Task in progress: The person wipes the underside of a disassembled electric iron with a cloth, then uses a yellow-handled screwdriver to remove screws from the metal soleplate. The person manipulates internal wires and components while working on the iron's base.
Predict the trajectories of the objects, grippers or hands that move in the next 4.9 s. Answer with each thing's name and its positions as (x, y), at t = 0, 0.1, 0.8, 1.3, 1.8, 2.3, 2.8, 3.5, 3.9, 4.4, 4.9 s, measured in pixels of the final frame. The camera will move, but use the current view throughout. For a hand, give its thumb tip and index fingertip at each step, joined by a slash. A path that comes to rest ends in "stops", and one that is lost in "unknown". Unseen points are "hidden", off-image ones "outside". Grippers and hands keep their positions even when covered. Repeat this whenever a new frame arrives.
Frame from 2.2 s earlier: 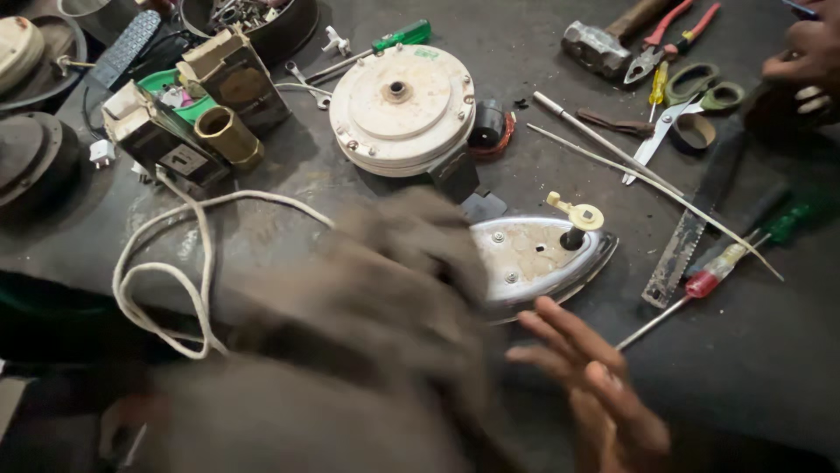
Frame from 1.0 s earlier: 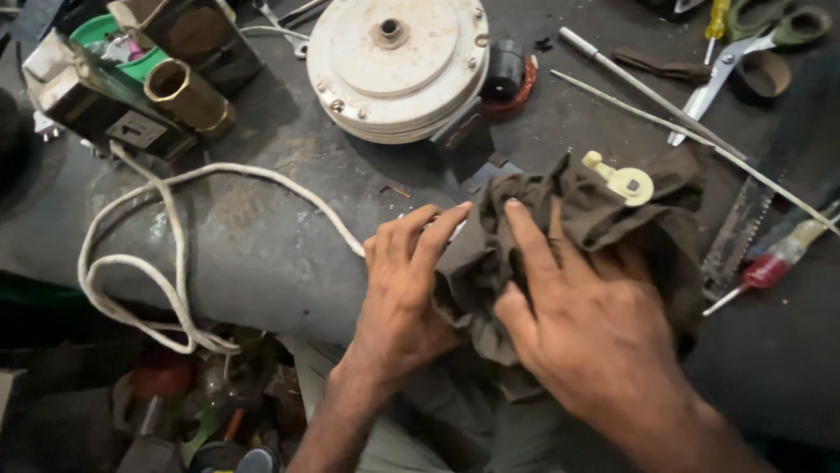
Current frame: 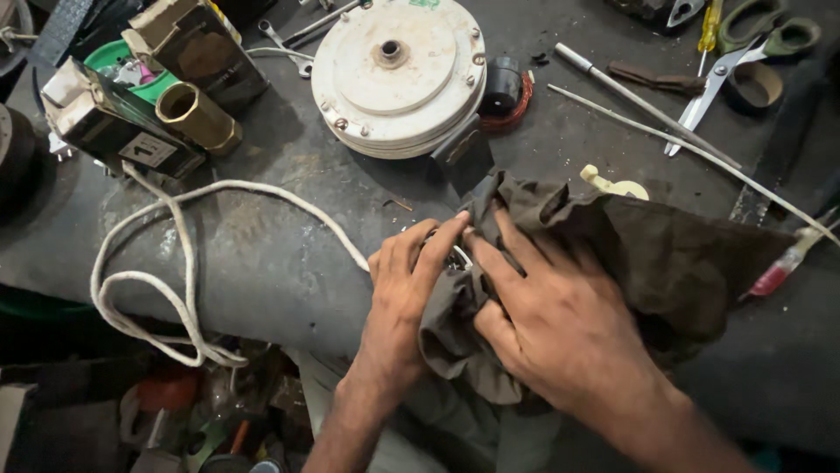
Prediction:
dark brown cloth: (597, 269) (589, 282) (595, 279) (635, 294) (600, 265) (717, 307) (674, 288) (662, 281) (661, 284) (663, 294) (692, 306)
metal electric iron base: hidden (477, 257) (479, 267) (511, 273) (470, 272) (527, 278) (520, 275) (510, 272) (512, 271) (521, 273) (528, 293)
left hand: (470, 323)/(454, 221) (466, 313)/(454, 220) (449, 306)/(461, 228) (495, 330)/(452, 227) (453, 315)/(455, 230) (506, 345)/(450, 230) (507, 341)/(454, 232) (507, 343)/(457, 234) (511, 344)/(455, 233) (508, 344)/(453, 235) outside/(580, 436)
right hand: (494, 319)/(485, 246) (499, 341)/(485, 271) (502, 362)/(485, 285) (558, 342)/(563, 265) (503, 293)/(526, 220) (717, 321)/(709, 263) (654, 291)/(641, 244) (588, 244)/(623, 206) (617, 253)/(610, 210) (667, 289)/(685, 253) (785, 282)/(807, 271)

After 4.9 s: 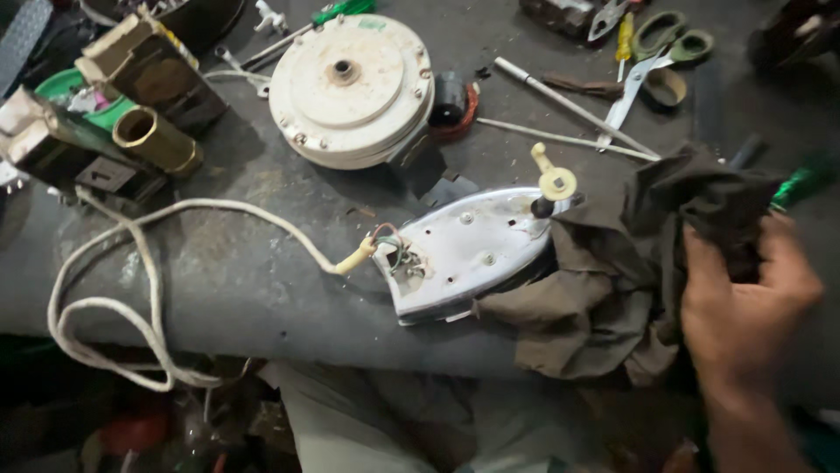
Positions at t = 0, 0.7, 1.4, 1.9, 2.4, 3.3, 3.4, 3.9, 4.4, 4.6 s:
dark brown cloth: (637, 269) (624, 269) (149, 178) (142, 112) stops
metal electric iron base: (472, 250) (472, 250) (472, 250) (472, 250) (481, 232) (484, 229) (486, 229) (483, 248) (486, 237) (477, 234)
cream plastic thermostat lever with black stem: (553, 180) (553, 180) (553, 180) (553, 180) (562, 163) (594, 116) (586, 132) (546, 156) stops
left hand: (571, 468)/(523, 354) (618, 460)/(622, 393) (217, 187)/(152, 149) (514, 286)/(497, 239) (525, 283)/(521, 256) (525, 283)/(520, 257) (526, 285)/(521, 258) (516, 279)/(516, 266) (524, 283)/(524, 278) (489, 303)/(482, 296)
right hand: (701, 231)/(717, 219) (667, 269)/(705, 205) (500, 373)/(488, 343) (564, 209)/(583, 162) (547, 193)/(558, 174) (582, 142)/(602, 92) (577, 158)/(598, 106) (590, 163)/(597, 140) (563, 189)/(569, 167) (551, 197)/(556, 176)

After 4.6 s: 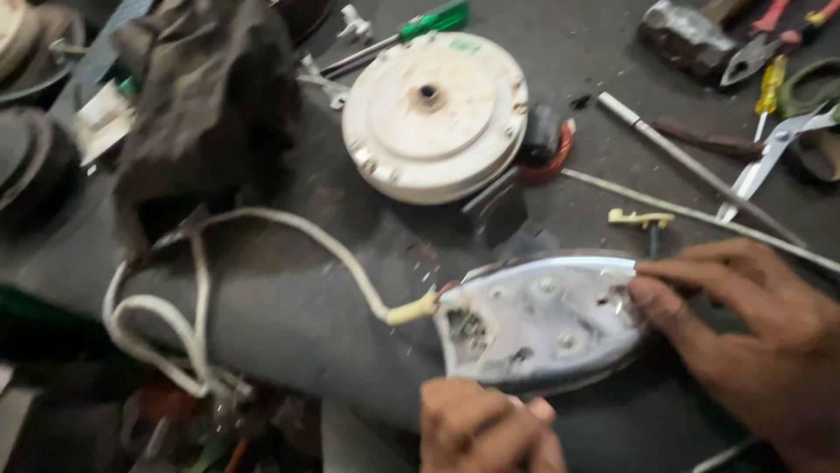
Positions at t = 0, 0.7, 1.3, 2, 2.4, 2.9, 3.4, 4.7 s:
metal electric iron base: (541, 322) (537, 340) (538, 337) stops
white power cord: (202, 269) (202, 269) (202, 269) (202, 269) (202, 269) (195, 276) (191, 284) (187, 314)
left hand: (543, 412)/(537, 408) outside outside (533, 467)/(527, 445) (458, 371)/(415, 363) (421, 359)/(430, 340) (412, 354)/(432, 337) (421, 341)/(411, 307)
right hand: (642, 290)/(652, 265) (632, 297)/(636, 277) (645, 294)/(624, 286) (722, 268)/(738, 235) (711, 291)/(718, 296) (665, 300)/(683, 297) (671, 297)/(683, 288) (666, 283)/(681, 280)

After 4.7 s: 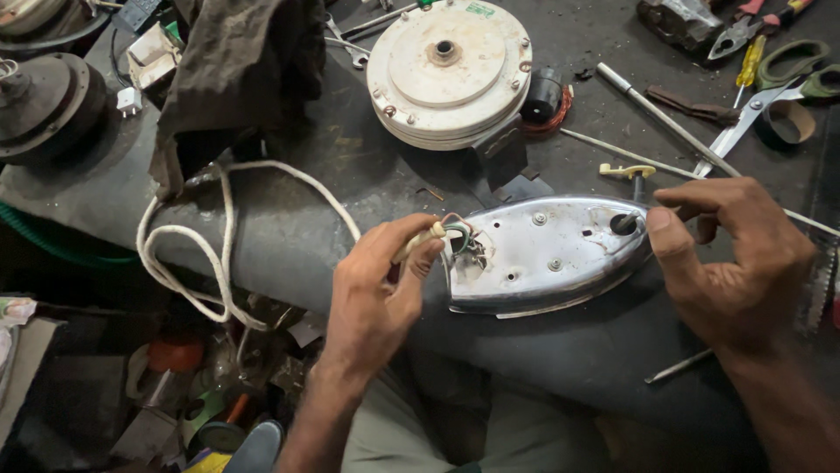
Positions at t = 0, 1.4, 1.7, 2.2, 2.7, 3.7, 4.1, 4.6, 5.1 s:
metal electric iron base: (541, 254) (541, 253) (543, 254) (543, 255) (520, 267) (586, 241) stops
white power cord: (231, 217) (228, 218) (268, 241) stops
left hand: (439, 246)/(430, 219) (398, 267)/(432, 230) (452, 281)/(445, 216) (483, 304)/(473, 211) (472, 363)/(461, 257) (567, 322)/(534, 254) (570, 230)/(565, 220) (567, 232)/(569, 219) (575, 233)/(557, 234)
right hand: (657, 203)/(671, 205) (664, 206)/(682, 204) (657, 207)/(675, 199) (626, 225)/(647, 208) (587, 203)/(593, 183) (618, 185)/(626, 153) (611, 237)/(623, 217) (614, 235)/(627, 220) (608, 242)/(630, 232)

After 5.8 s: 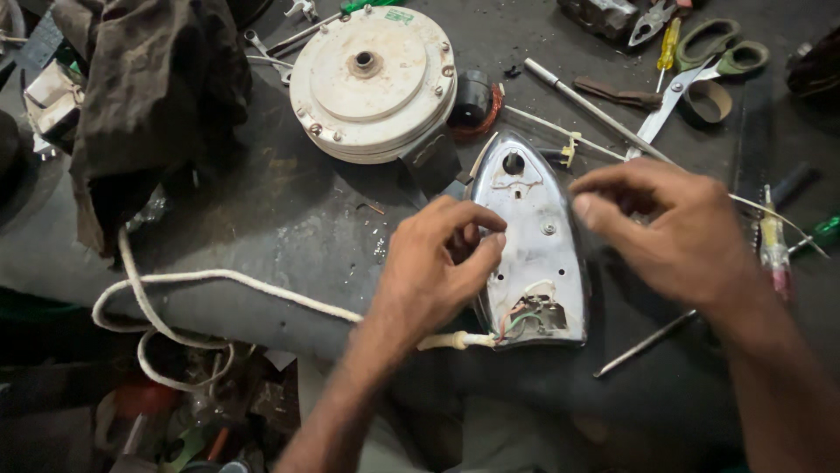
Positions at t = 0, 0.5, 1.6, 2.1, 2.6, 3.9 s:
left hand: (501, 242)/(495, 227) (502, 242)/(514, 219) (505, 237)/(495, 228) (500, 244)/(494, 231) (504, 244)/(493, 236) (512, 244)/(511, 222)
right hand: (582, 208)/(577, 189) (584, 183)/(591, 162) (578, 184)/(592, 162) (573, 190)/(583, 164) (576, 190)/(587, 161) (558, 245)/(560, 229)

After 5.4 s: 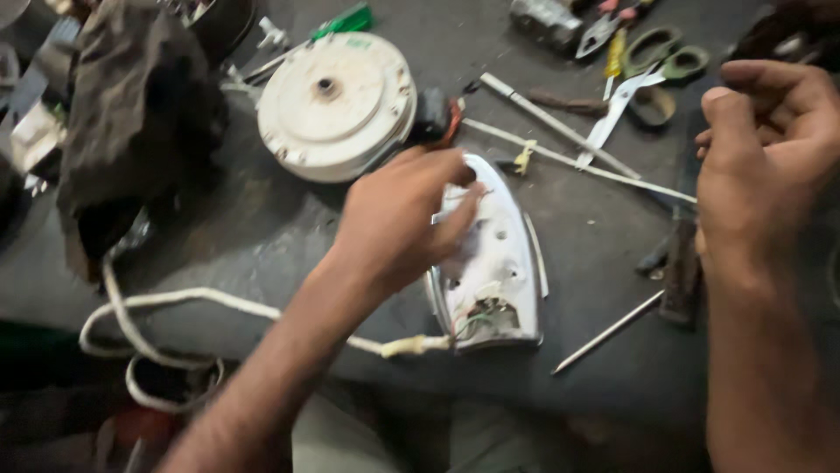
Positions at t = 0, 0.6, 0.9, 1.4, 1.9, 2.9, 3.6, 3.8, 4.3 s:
metal electric iron base: (488, 256) (481, 243) (475, 243) (458, 239) (459, 254) stops
yellow-handled screwdriver: (614, 59) (614, 59) (611, 52) (605, 40) (529, 183) (507, 179) (494, 167) (491, 168) (486, 208)
left hand: (475, 200)/(458, 186) (443, 210)/(431, 201) (441, 207)/(427, 196) (438, 206)/(419, 200) (459, 225)/(484, 199) (467, 225)/(490, 217) stops
right hand: (719, 93)/(731, 77) (645, 79)/(659, 55) (589, 55)/(608, 25) (594, 70)/(599, 53) (515, 184)/(537, 131) (497, 181)/(505, 134) (478, 177)/(479, 131) (470, 169)/(480, 138) (511, 128)/(482, 153)

